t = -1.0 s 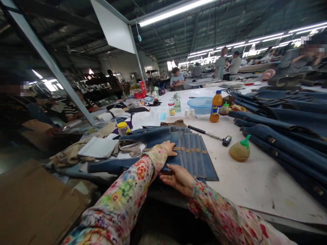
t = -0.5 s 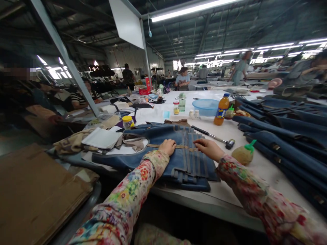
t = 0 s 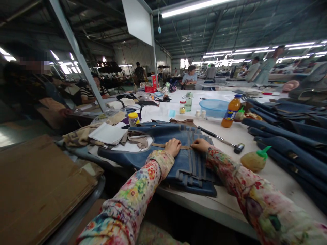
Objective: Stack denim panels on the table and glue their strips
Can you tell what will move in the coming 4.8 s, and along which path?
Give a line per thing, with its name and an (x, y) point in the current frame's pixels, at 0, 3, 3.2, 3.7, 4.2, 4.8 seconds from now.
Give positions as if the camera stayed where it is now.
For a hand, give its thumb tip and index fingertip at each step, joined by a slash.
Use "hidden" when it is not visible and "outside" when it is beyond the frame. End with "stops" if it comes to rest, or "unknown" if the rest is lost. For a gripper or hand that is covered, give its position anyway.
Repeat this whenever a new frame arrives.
right hand: (190, 145)/(193, 147) (192, 136)/(194, 137) (191, 137)/(191, 137) (201, 133)/(200, 130) (286, 168)/(290, 163) (244, 163)/(253, 156)

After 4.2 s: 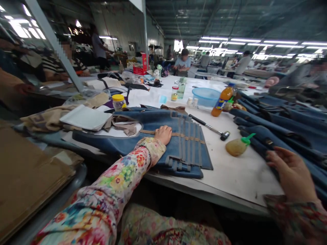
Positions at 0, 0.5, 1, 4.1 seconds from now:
glue squeeze bottle with green nozzle: (237, 146) (237, 146) (238, 150) (216, 119)
right hand: (268, 154)/(271, 150) (230, 150)/(237, 144) (236, 152)/(241, 146) (215, 114)/(218, 112)

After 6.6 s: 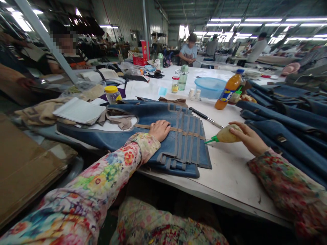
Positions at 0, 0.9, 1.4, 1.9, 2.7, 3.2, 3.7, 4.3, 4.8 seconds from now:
glue squeeze bottle with green nozzle: (227, 135) (233, 148) (237, 156) (233, 153) (228, 142) (228, 140) (225, 134) (218, 119) (220, 120)
right hand: (230, 129)/(228, 124) (235, 145)/(233, 136) (238, 153)/(235, 143) (234, 151)/(232, 141) (230, 143)/(230, 132) (230, 141)/(231, 131) (226, 134)/(229, 126) (217, 118)/(220, 111) (220, 116)/(221, 112)

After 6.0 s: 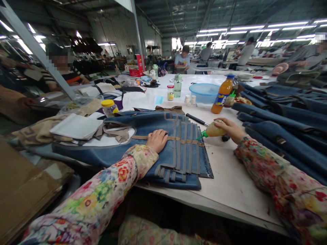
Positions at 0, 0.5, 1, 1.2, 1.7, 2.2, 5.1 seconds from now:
glue squeeze bottle with green nozzle: (215, 129) (216, 130) (217, 136) (217, 134) (221, 143) (223, 157) (213, 125)
right hand: (214, 122)/(214, 120) (216, 124)/(216, 121) (217, 130)/(216, 125) (218, 131)/(217, 125) (222, 141)/(220, 134) (224, 156)/(222, 146) (212, 121)/(214, 117)

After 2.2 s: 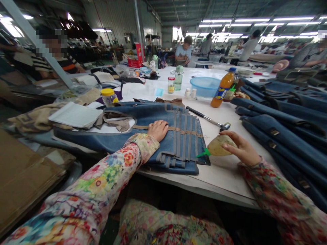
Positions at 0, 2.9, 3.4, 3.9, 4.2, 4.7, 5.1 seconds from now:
glue squeeze bottle with green nozzle: (220, 146) (212, 118) (208, 111) (207, 112) (207, 113) (208, 119) (209, 125)
right hand: (222, 145)/(220, 135) (212, 113)/(214, 110) (207, 108)/(211, 103) unknown

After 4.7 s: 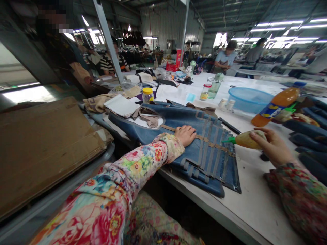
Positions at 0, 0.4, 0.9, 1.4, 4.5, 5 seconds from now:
glue squeeze bottle with green nozzle: (248, 138) (248, 145) (249, 155) (250, 172) (242, 128) (241, 131)

